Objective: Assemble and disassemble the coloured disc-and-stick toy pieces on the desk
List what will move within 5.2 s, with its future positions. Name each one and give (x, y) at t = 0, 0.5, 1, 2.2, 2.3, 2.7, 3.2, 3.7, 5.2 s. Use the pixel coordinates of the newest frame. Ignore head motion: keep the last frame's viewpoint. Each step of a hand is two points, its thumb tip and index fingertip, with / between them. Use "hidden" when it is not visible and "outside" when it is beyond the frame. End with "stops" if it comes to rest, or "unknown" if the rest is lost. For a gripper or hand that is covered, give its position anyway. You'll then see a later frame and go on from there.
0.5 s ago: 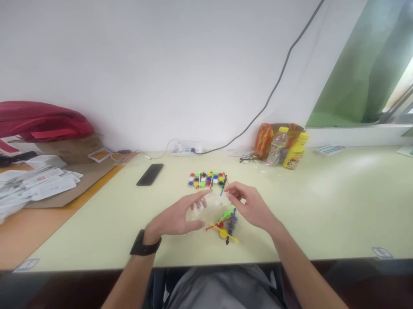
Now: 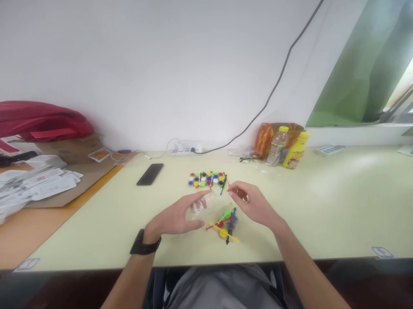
clear plastic bag: (204, 209) (196, 208) (197, 207) (209, 212) stops
green disc-and-stick toy piece: (226, 215) (231, 212) (242, 190) (222, 203) (222, 204) (224, 200) (220, 203) (218, 203) (213, 212)
left hand: (204, 223)/(211, 190) (199, 219)/(206, 190) (199, 220)/(206, 191) (205, 225)/(214, 196) (205, 225)/(214, 196) (205, 225)/(214, 197) (206, 225)/(214, 199) stops
right hand: (232, 195)/(228, 196) (228, 218)/(226, 217) (241, 196)/(242, 198) (228, 198)/(227, 199) (228, 199)/(226, 200) (230, 194)/(227, 195) (228, 198)/(221, 197) (226, 199)/(221, 200) (234, 213)/(228, 212)

